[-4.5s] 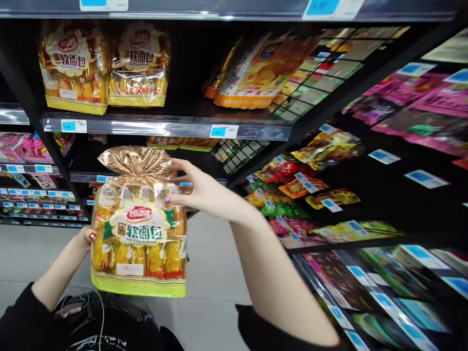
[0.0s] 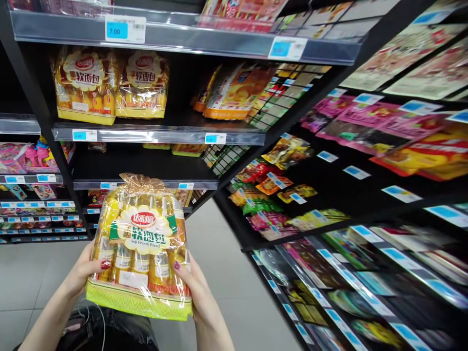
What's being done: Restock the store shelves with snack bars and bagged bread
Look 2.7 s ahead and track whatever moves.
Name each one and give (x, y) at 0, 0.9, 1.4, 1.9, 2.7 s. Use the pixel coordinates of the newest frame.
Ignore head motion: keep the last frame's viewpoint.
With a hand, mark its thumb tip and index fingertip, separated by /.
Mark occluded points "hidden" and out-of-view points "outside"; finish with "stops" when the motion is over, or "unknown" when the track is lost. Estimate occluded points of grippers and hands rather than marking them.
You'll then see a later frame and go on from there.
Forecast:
green-trimmed bag of soft bread: (141, 249) (132, 269) (132, 260) (130, 252) (119, 249)
left hand: (109, 261)/(116, 234) (106, 260)/(111, 256) (109, 258)/(103, 237) (103, 239)/(101, 229) (89, 251)/(101, 229)

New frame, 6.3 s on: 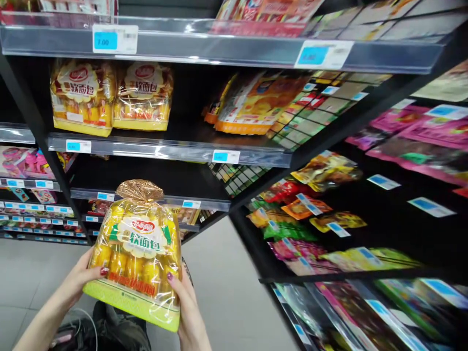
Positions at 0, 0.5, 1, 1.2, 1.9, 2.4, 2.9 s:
green-trimmed bag of soft bread: (139, 255) (116, 268) (90, 245) (89, 262) (96, 275) (117, 263) (80, 277)
left hand: (109, 266)/(113, 244) (77, 283)/(91, 250) (68, 314)/(86, 258) (57, 288)/(72, 247) (51, 290)/(78, 269) (62, 272)/(66, 248) (42, 295)/(57, 268)
right hand: (170, 269)/(171, 249) (148, 285)/(150, 259) (68, 325)/(72, 291) (120, 316)/(111, 297) (133, 291)/(136, 259) (120, 308)/(157, 276) (79, 347)/(66, 335)

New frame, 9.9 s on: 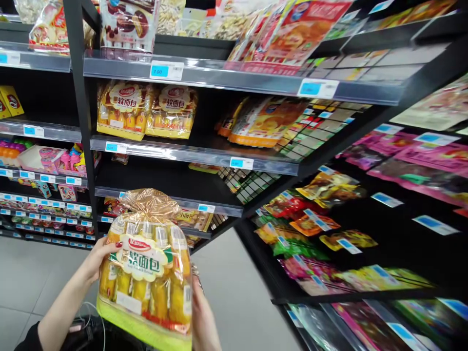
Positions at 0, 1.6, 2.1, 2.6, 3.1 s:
green-trimmed bag of soft bread: (146, 273) (140, 252) (133, 266) (111, 260) (141, 252)
left hand: (123, 243)/(125, 238) (109, 297)/(125, 245) (95, 279)/(98, 268) unknown
right hand: (191, 279)/(170, 261) (127, 302)/(141, 275) (173, 287)/(168, 254) (154, 278)/(144, 266) (213, 265)/(206, 235)

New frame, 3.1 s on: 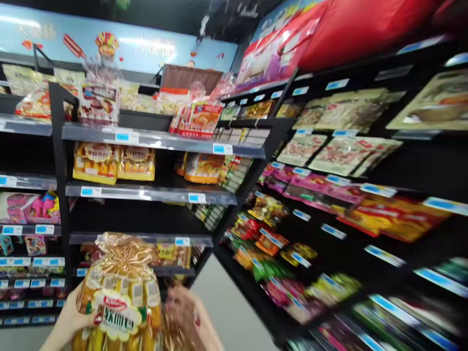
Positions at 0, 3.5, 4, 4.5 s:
yellow and maroon bag of soft bread: (96, 162) (92, 160) (93, 159) (80, 208)
right hand: (184, 308)/(177, 274) (113, 160)/(113, 161) (118, 158)/(117, 160) (118, 207)/(118, 205)

